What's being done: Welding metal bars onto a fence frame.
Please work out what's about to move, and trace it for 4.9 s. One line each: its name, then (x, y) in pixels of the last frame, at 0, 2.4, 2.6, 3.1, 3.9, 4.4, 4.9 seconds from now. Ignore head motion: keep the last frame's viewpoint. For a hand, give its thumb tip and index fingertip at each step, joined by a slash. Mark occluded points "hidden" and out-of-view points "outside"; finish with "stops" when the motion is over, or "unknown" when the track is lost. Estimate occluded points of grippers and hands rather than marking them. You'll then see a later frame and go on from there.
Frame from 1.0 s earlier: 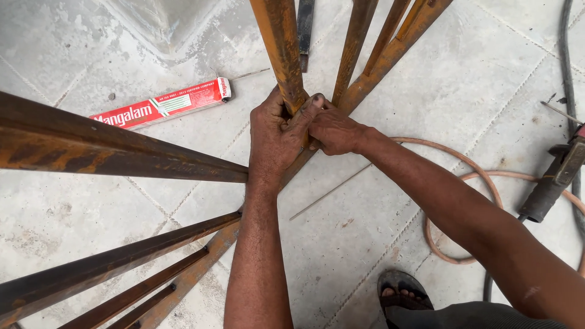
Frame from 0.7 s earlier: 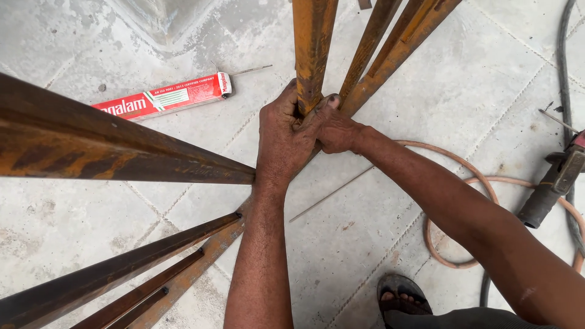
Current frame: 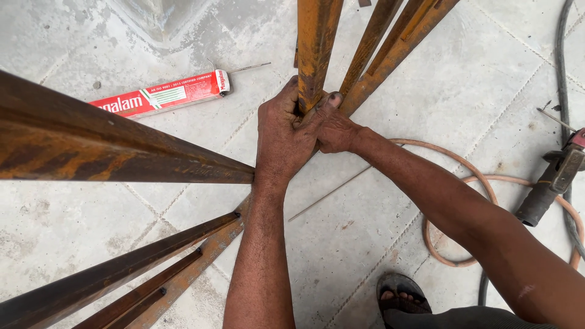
welding electrode holder with red tip: (556, 178) hidden outside (571, 168) (448, 129) (409, 118) (406, 121)
rusty square steel bar: (315, 46) (290, 60) (238, 63) (214, 51) (179, 101) (181, 129) (183, 127)
left hand: (339, 99)/(326, 91) (314, 95)/(306, 87) (325, 91)/(319, 90) (333, 97)/(325, 97) (331, 103)/(327, 103) stops
right hand: (309, 140)/(293, 126) (460, 175)/(480, 178) (510, 178)/(554, 169) (552, 156)/(555, 169) (397, 174)/(408, 139) (372, 171)/(382, 130) (371, 172)/(381, 133)

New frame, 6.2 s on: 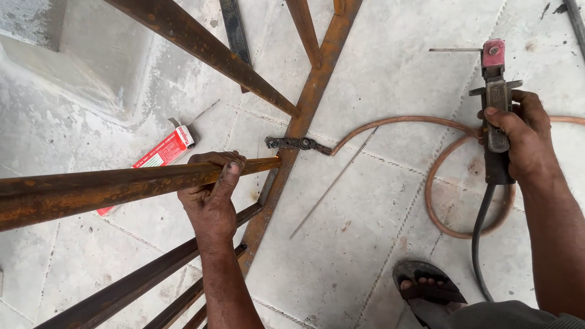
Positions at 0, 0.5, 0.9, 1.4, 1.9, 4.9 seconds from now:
welding electrode holder with red tip: (496, 114) (480, 131) (362, 297) stops
short dark metal spacer: (268, 186) (268, 186) (249, 210) (267, 215) (304, 294) (268, 293)
rusty square steel bar: (119, 187) (71, 182) (5, 266) stops
left hand: (237, 163)/(232, 163) (220, 181)/(204, 165) outside outside outside outside
right hand: (492, 112)/(504, 99) (481, 118)/(503, 106) (277, 212)/(247, 204) (267, 223)/(257, 222) (299, 320)/(294, 309) (266, 319)/(236, 302)

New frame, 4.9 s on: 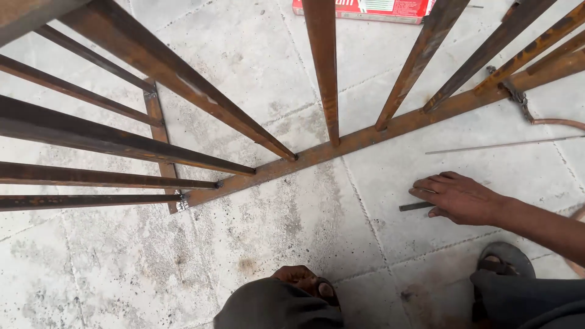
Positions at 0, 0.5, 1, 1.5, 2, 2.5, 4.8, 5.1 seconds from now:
ground clamp with orange cable: (515, 94) (515, 94) (515, 94) (515, 94) (515, 94) (503, 127) (369, 170) (367, 166)
short dark metal spacer: (417, 207) (395, 217) (563, 201) outside (527, 222) (461, 218) hidden hidden
right hand: (430, 217)/(409, 190) (420, 212)/(409, 207) outside/(577, 190) outside outside (537, 165)/(545, 154) (403, 192)/(387, 184) (402, 190)/(390, 181)

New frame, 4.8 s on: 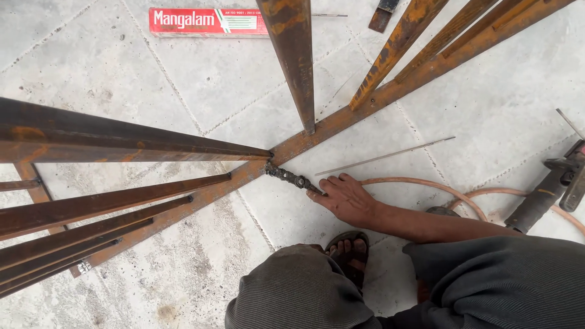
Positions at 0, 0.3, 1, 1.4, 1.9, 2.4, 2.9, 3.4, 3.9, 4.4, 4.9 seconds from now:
short dark metal spacer: hidden hidden (349, 220) (368, 124) (361, 122) (361, 120) (357, 125) (354, 124) (353, 125) (396, 147) hidden
rusty square steel bar: (395, 48) (395, 48) (395, 48) (395, 48) (395, 48) (395, 48) (420, 27) (372, 6) outside (315, 56) (315, 56)
right hand: (326, 199)/(310, 193) (323, 198)/(311, 190) (371, 193)/(353, 181) (451, 183)/(439, 168) (447, 175)/(436, 165) (420, 137)/(408, 122) (376, 122)/(363, 106) (373, 121)/(366, 100) (377, 126)/(362, 90) (462, 143)/(468, 118) (477, 128)/(478, 116)

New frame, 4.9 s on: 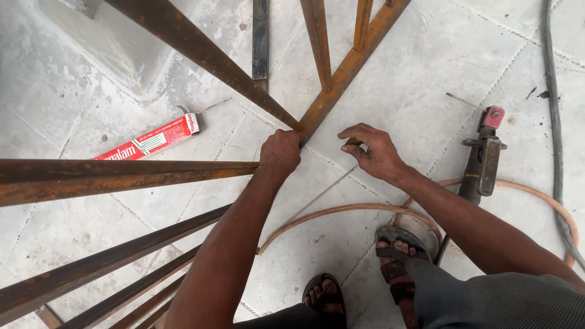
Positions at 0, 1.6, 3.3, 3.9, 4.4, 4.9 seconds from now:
rusty square steel bar: (210, 57) (193, 60) hidden hidden hidden hidden
left hand: (290, 150)/(292, 148) (285, 152)/(284, 151) outside/(147, 309) outside outside (234, 184)/(191, 159)
right hand: (344, 149)/(340, 138) (300, 135)/(295, 133) unknown

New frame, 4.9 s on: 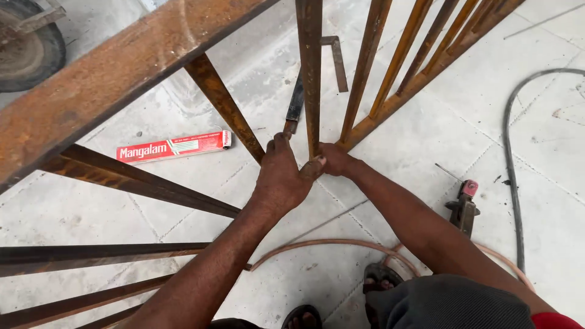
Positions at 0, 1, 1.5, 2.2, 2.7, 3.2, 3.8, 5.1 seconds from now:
welding electrode holder with red tip: (464, 210) (464, 210) (464, 210) (464, 210) (464, 210) (464, 210) (464, 210) (491, 240)
rusty square steel bar: (224, 105) (321, 60) (324, 60) (322, 65) (314, 71) (318, 78) (308, 41) (326, 85)
left hand: (323, 161)/(286, 138) (336, 89)/(338, 109) (338, 90)/(338, 107) (341, 95)/(334, 119) (340, 99)/(328, 121) (337, 101)/(328, 121) (360, 103)/(341, 126) (382, 107)/(364, 126)
right hand: (314, 168)/(312, 157) (296, 146)/(296, 135) (294, 141)/(294, 128) (293, 130)/(291, 118) (320, 159)/(310, 151) (314, 155)/(310, 155) (416, 195)/(442, 166) (483, 233)/(483, 226)

